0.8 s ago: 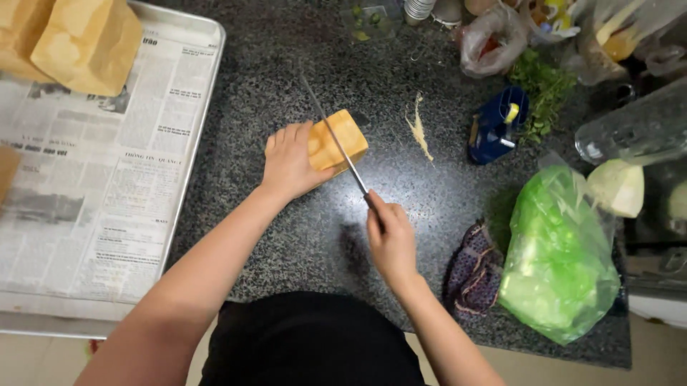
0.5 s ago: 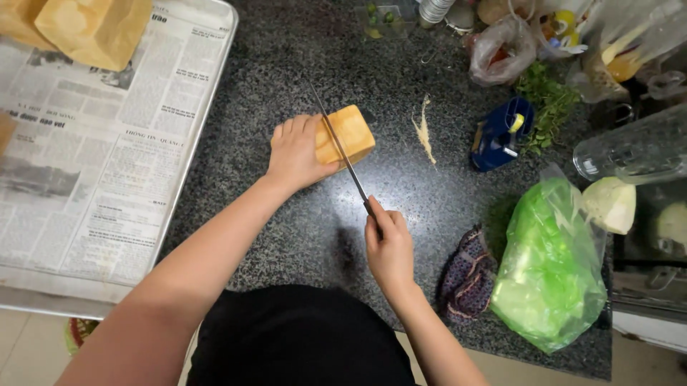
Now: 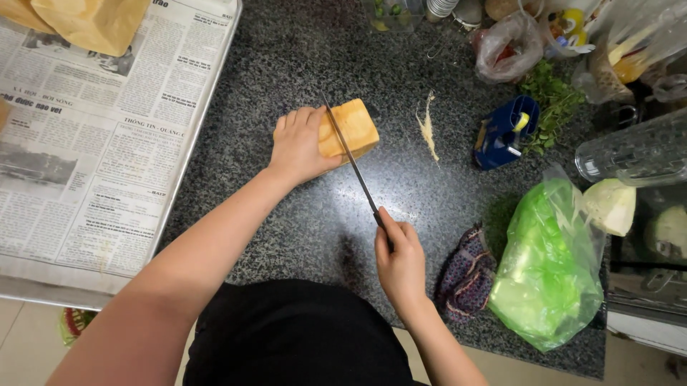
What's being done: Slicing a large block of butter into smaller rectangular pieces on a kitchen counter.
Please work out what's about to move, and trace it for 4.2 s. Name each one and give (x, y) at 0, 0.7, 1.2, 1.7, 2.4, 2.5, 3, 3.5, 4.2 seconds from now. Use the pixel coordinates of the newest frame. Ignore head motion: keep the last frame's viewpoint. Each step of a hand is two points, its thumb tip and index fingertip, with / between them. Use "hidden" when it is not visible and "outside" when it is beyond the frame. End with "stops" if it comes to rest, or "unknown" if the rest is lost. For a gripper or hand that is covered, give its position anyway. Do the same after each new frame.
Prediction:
long knife with dark handle: (356, 172) (344, 143) (347, 147) (357, 164) (341, 131) (350, 148) (342, 131) (363, 172) (351, 149)
right hand: (379, 231)/(381, 212) (367, 203)/(369, 182) (370, 207)/(371, 186) (380, 223)/(381, 201) (364, 187)/(365, 167) (374, 208)/(375, 187) (365, 187)/(367, 167) (386, 233)/(390, 209) (374, 205)/(377, 191)

